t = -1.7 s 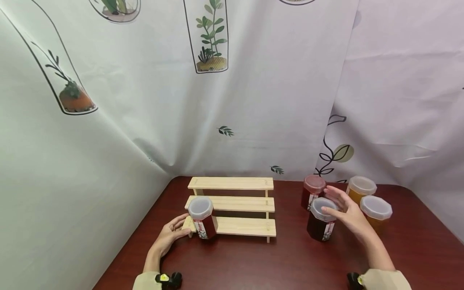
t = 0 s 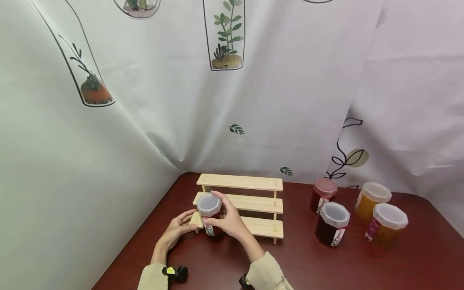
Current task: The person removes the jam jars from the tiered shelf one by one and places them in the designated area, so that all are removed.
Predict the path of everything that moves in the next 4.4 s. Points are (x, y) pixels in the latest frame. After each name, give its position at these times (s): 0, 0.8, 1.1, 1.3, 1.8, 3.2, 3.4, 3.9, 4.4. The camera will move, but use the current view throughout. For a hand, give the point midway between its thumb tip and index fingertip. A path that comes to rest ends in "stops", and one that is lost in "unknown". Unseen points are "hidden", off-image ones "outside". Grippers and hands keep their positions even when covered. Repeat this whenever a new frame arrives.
dark red jam jar with translucent white lid: (211, 214) (225, 217) (247, 207) (270, 198) (329, 190) (387, 251) stops
right hand: (204, 207) (217, 210) (244, 199) (270, 190) (334, 181) (393, 239) (397, 244) (402, 247) (398, 246)

